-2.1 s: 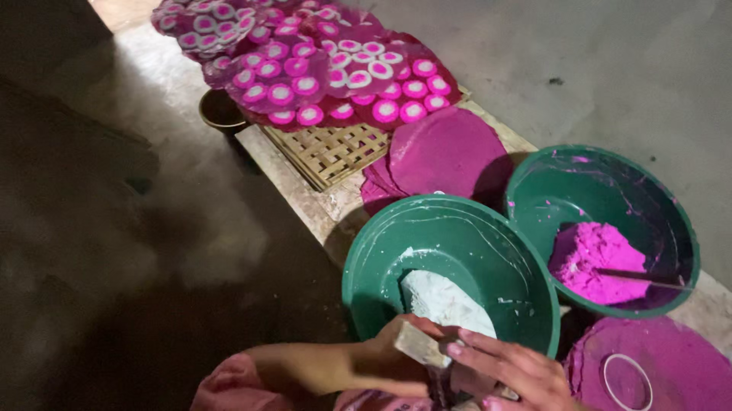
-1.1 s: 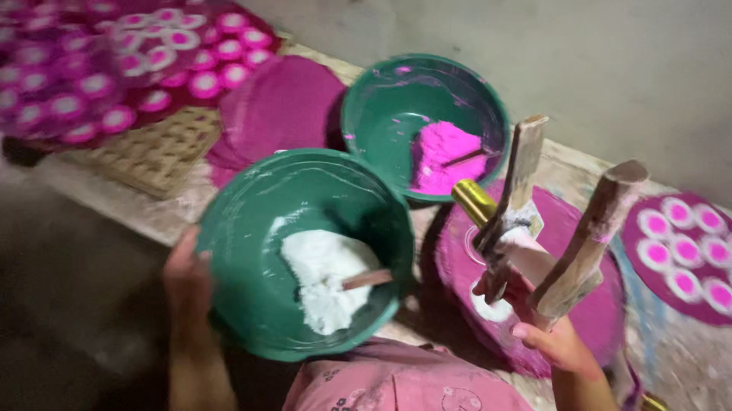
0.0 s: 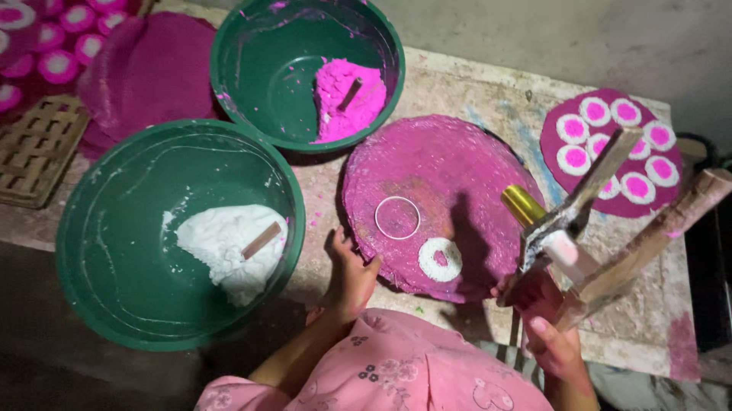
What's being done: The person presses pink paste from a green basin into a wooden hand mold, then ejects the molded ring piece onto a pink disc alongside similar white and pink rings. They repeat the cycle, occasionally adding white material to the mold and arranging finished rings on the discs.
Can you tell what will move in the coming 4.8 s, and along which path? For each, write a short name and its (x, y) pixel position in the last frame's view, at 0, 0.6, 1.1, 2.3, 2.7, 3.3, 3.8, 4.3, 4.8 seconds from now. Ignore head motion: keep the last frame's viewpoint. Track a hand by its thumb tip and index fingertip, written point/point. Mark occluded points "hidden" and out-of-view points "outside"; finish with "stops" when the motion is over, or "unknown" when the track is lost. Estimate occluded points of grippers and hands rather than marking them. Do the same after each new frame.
wooden hand press with brass barrel: (566, 248) (560, 262) (554, 254) (420, 213) (430, 200) (462, 227) (564, 261) (565, 261) (520, 243)
thin white guide ring: (397, 217) (407, 224) (402, 232) (391, 216) (391, 216) (391, 216) (405, 215) (389, 199) (397, 221)
left hand: (384, 252)/(345, 221) (410, 248)/(395, 197) (389, 222)/(384, 213) (340, 160)/(350, 155) (352, 138)/(370, 138) (376, 171)/(405, 163) (405, 248)/(400, 187) (371, 225)/(370, 196) (399, 244)/(399, 224)
right hand: (537, 326)/(521, 274) (529, 334)/(519, 289) (523, 317)/(519, 278) (454, 220)/(461, 267) (463, 218)/(474, 245) (508, 243)/(512, 282) (619, 307)/(519, 286) (615, 315)/(522, 284) (571, 284)/(500, 269)

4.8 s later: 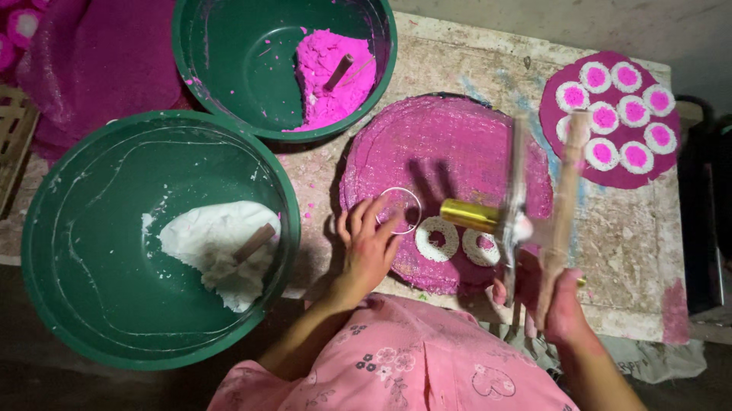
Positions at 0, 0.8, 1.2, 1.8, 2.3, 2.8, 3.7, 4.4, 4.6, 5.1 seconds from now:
wooden hand press with brass barrel: (526, 228) (403, 196) (416, 183) (441, 204) (581, 222) (456, 273) (250, 296) (112, 265) (116, 282) (132, 269)
thin white guide ring: (397, 211) (394, 215) (394, 215) (394, 215) (400, 207) (405, 162) stops
light wooden spatula: (254, 242) (254, 242) (254, 242) (254, 242) (254, 242) (254, 242) (254, 242) (254, 242) (253, 248) (147, 249)
left hand: (399, 234)/(399, 214) (293, 141)/(320, 152) (323, 126)/(340, 137) (347, 152)/(376, 143) (401, 233)/(387, 168) (453, 293)/(489, 233) (223, 307)/(238, 284) (150, 291)/(137, 272) (142, 283)/(127, 270) (146, 275)/(67, 247)
right hand: (581, 272)/(505, 254) (433, 200)/(451, 232) (450, 190)/(466, 200) (490, 206)/(494, 229) (616, 266)/(545, 262) (505, 319)/(515, 284) unknown

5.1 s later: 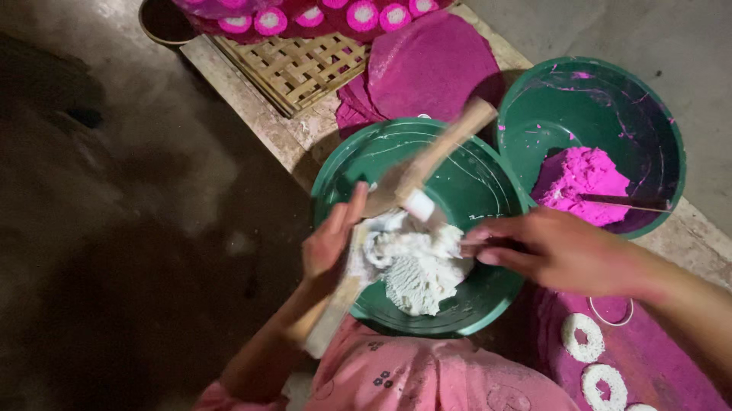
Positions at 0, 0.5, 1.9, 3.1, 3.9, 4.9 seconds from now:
wooden hand press with brass barrel: (377, 228) (397, 232) (386, 191) (460, 254) (432, 292) outside
stack of pink mesh discs: (640, 348) (640, 348) (640, 348) (640, 348) (640, 348) (618, 358)
light wooden spatula: (467, 244) (431, 255) (459, 243) hidden (451, 266) (451, 266)
left hand: (376, 238)/(360, 184) (401, 257)/(400, 214) (379, 193)/(365, 140) (437, 289)/(449, 255) (427, 309)/(447, 294) (586, 275)/(570, 249)
right hand: (477, 262)/(460, 248) (505, 288)/(469, 251) (473, 257)/(454, 243) (595, 244)/(578, 168) (484, 342)/(497, 262) outside

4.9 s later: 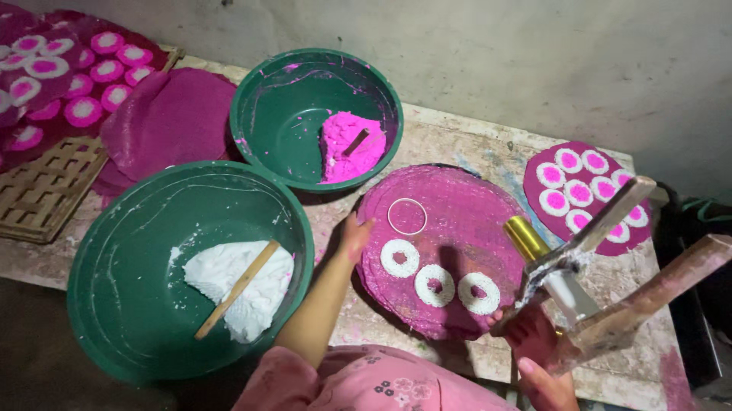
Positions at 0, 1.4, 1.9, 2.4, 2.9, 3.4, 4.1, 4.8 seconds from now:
wooden hand press with brass barrel: (566, 285) (444, 297) (458, 260) (429, 256) (438, 243) (457, 269) (577, 286) (542, 273)
thin white guide ring: (407, 216) (407, 216) (407, 216) (407, 216) (407, 216) (407, 216) (412, 240) (402, 246)
left hand: (381, 209)/(368, 196) (372, 212)/(416, 194) (383, 206)/(397, 192) (356, 195)/(369, 195) (372, 177)/(386, 182) (387, 207)/(408, 203) (412, 265)/(399, 207) (399, 272)/(402, 264)
right hand: (523, 365)/(522, 299) (502, 319)/(462, 333) (505, 272)/(486, 307) (468, 275)/(467, 310) (466, 265)/(466, 280) (496, 289)/(503, 318) (633, 339)/(538, 316) (592, 320)/(517, 298)

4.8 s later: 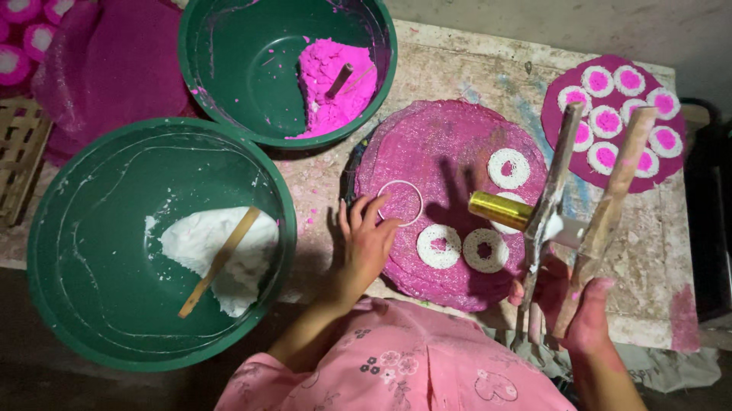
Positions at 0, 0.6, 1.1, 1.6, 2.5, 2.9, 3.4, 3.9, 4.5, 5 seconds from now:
wooden hand press with brass barrel: (558, 228) (447, 225) (419, 203) (412, 189) (572, 221) (620, 253) (464, 296) (356, 345) (159, 302) (122, 259)
thin white guide ring: (399, 203) (403, 215) (403, 215) (403, 215) (407, 212) (451, 197) (464, 207) stops
stack of pink mesh discs: (455, 205) (448, 192) stops
left hand: (397, 231)/(400, 222) (349, 137)/(387, 140) (335, 139)/(351, 151) (330, 118)/(344, 134) (408, 239)/(418, 178) (438, 223)/(464, 163) (491, 291)/(498, 259) (321, 338)/(317, 331) (120, 336)/(168, 295) (150, 276)/(140, 260)
right hand: (613, 282)/(527, 254) (488, 228)/(482, 267) (453, 213)/(462, 237) (443, 205)/(448, 205) (616, 265)/(546, 256) (653, 309)/(583, 285) (514, 339)/(526, 292) (399, 388)/(406, 341) (290, 266)/(280, 237) (251, 232)/(236, 220)

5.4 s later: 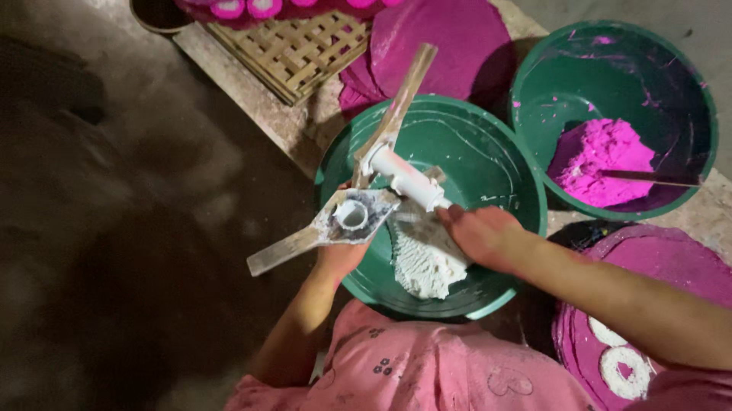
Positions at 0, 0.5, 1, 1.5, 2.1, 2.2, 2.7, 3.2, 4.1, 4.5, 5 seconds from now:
wooden hand press with brass barrel: (364, 200) (363, 196) (376, 197) (423, 224) (422, 219) (419, 221) (389, 169) (385, 153) (440, 286) (471, 314) (486, 247)
light wooden spatula: (423, 215) (437, 245) (485, 301) (442, 248) (439, 236) (441, 243) (439, 237) (441, 228) hidden hidden hidden
left hand: (379, 218)/(374, 197) (383, 213)/(366, 185) (393, 214)/(381, 184) (437, 249)/(435, 213) (425, 242)/(427, 193) (419, 233)/(420, 192) (400, 187)/(378, 141) (401, 173)/(370, 124) (441, 269)/(452, 252) (460, 315)/(475, 274) (464, 257)/(489, 227)
right hand: (453, 227)/(451, 221) (461, 264)/(443, 244) (507, 306)/(483, 290) (474, 262)/(463, 241) (471, 262)/(461, 238) (475, 268)/(462, 242) (450, 250)/(443, 209) (458, 250)/(445, 217) (523, 351)/(508, 331) (526, 369)/(544, 341) (555, 346)/(516, 283)

